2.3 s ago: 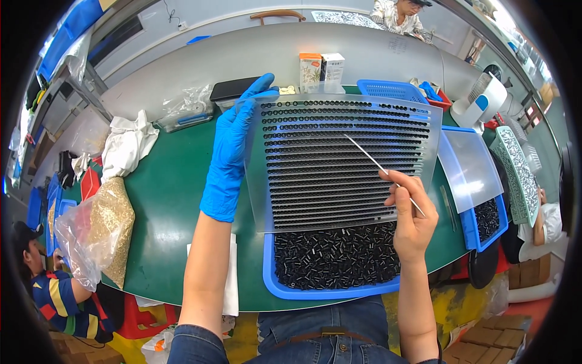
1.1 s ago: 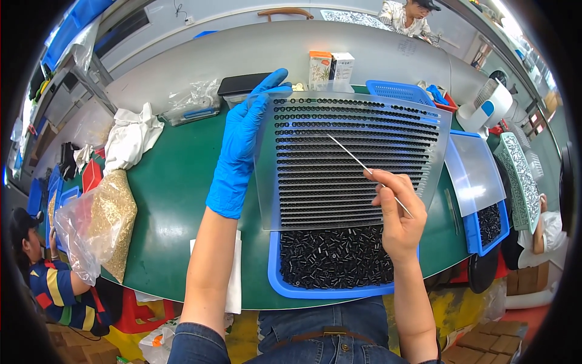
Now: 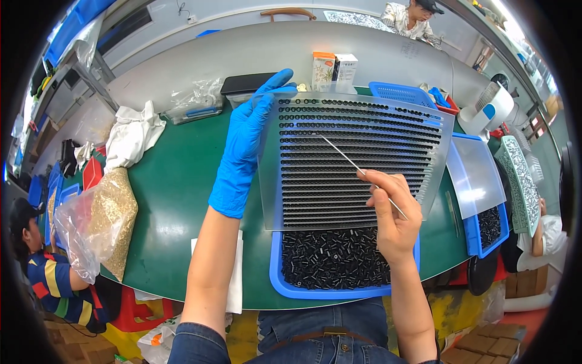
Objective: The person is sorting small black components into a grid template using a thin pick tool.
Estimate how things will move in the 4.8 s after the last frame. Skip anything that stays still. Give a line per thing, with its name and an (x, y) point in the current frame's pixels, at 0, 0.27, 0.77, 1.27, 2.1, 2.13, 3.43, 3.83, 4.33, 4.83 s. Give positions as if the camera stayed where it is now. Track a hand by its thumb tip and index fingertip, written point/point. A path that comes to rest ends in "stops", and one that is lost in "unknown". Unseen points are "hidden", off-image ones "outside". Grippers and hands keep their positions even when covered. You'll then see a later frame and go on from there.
thin metal pick: (365, 176) (350, 177) (356, 178) (341, 177) (381, 178) (377, 177) (401, 179) (399, 181) (393, 177) (409, 182)
left hand: (270, 93)/(293, 90) (271, 91)/(293, 88) (271, 91)/(295, 89) (270, 93)/(286, 79) unknown
right hand: (375, 188)/(365, 173) (362, 188)/(352, 173) (366, 189)/(357, 174) (345, 190)/(341, 174) (388, 192)/(381, 177) (388, 191)/(379, 176) (411, 193)/(404, 178) (407, 192)/(400, 178) (401, 191)/(394, 175) (415, 195)/(408, 180)

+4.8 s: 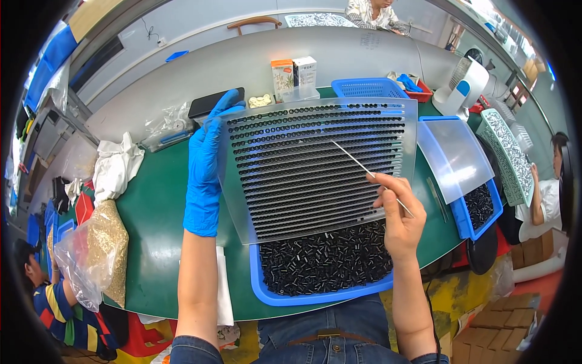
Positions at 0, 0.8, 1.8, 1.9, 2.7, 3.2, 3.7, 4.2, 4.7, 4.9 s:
thin metal pick: (374, 178) (364, 176) (392, 174) (389, 174) (380, 178) (395, 175) (401, 175) (400, 176) (393, 177) (394, 179)
left hand: (219, 116)/(234, 99) (218, 117)/(229, 98) (214, 116)/(225, 98) (213, 116)/(225, 97) (213, 116)/(224, 97) (212, 117)/(225, 98) (210, 119)/(222, 100) stops
right hand: (381, 191)/(373, 176) (374, 189)/(366, 174) (400, 186)/(391, 171) (397, 185)/(388, 170) (390, 188)/(381, 174) (403, 188)/(395, 173) (408, 188)/(401, 173) (407, 188)/(401, 175) (401, 187)/(394, 174) (401, 189)/(394, 176)

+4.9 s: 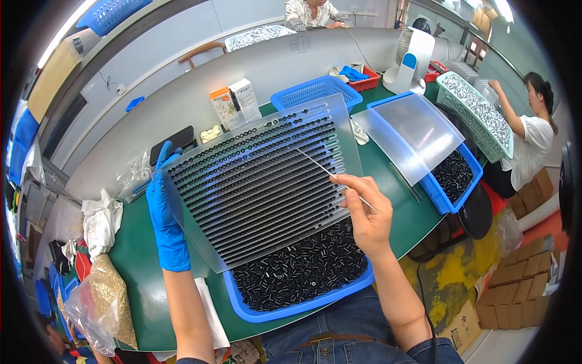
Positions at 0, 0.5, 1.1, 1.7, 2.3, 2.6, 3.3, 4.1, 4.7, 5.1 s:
thin metal pick: (337, 180) (361, 168) (357, 171) (352, 175) (347, 177) (365, 168) (371, 168) (314, 192) (347, 177) (311, 201)
right hand: (347, 189)/(337, 177) (370, 176)/(361, 164) unknown

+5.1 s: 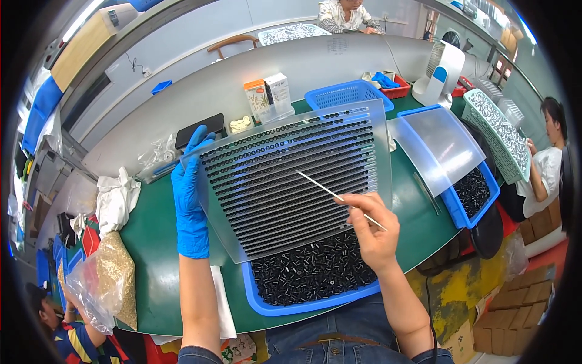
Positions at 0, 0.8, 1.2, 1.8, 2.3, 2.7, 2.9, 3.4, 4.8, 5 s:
translucent slotted template tray: (295, 180) (293, 182) (292, 183) (289, 184) (288, 185) (287, 186) (286, 185) (286, 186) stops
thin metal pick: (342, 200) (352, 193) (360, 189) (345, 187) (291, 213) (309, 202) (295, 209) (270, 218) (282, 210) (292, 206)
right hand: (351, 209)/(343, 198) (362, 202)/(355, 191) (371, 199)/(362, 188) (358, 199)/(349, 188) (306, 226)/(296, 213) (324, 217)/(314, 204) (311, 222)/(299, 209) (284, 227)/(272, 216) (299, 222)/(288, 212) (310, 217)/(299, 207)

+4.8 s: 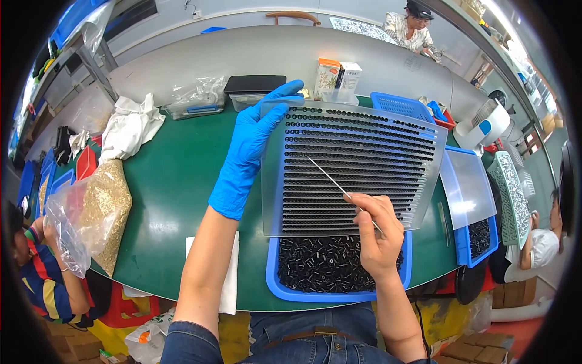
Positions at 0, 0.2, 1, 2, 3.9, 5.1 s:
thin metal pick: (346, 194) (356, 194) (338, 200) (398, 195) (393, 194) (377, 196)
left hand: (287, 104)/(300, 97) (288, 105)/(300, 97) (288, 107)/(298, 94) (280, 106)/(292, 97) stops
right hand: (358, 211)/(352, 198) (370, 210)/(362, 197) (344, 215)/(339, 204) (411, 207)/(403, 196) (402, 207)/(397, 196) (389, 209)/(383, 197)

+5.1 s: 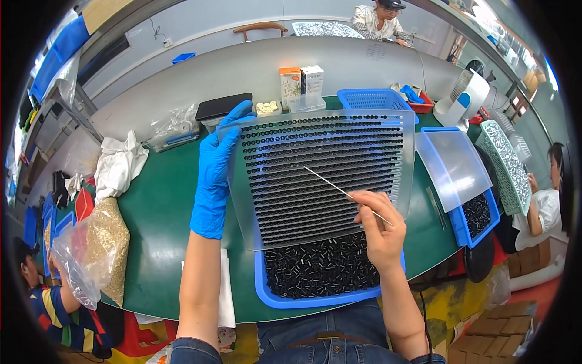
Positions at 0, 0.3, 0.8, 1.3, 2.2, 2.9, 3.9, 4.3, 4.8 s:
translucent slotted template tray: (323, 177) (322, 177) (322, 179) (323, 177) (323, 175) (318, 171) (310, 168) stops
thin metal pick: (348, 196) (343, 197) (348, 197) (392, 189) (404, 187) (429, 185) (404, 189) (424, 187) (420, 186)
left hand: (238, 127)/(248, 113) (238, 127)/(247, 110) (236, 130)/(246, 113) (234, 128)/(246, 114) (228, 129)/(238, 111) (222, 128)/(228, 109) (212, 130)/(218, 110) stops
right hand: (363, 207)/(355, 196) (356, 209)/(349, 198) (361, 208)/(353, 197) (405, 201)/(398, 190) (416, 198)/(409, 188) (439, 195)/(433, 185) (413, 200)/(407, 192) (432, 198)/(427, 188) (430, 199)/(425, 189)

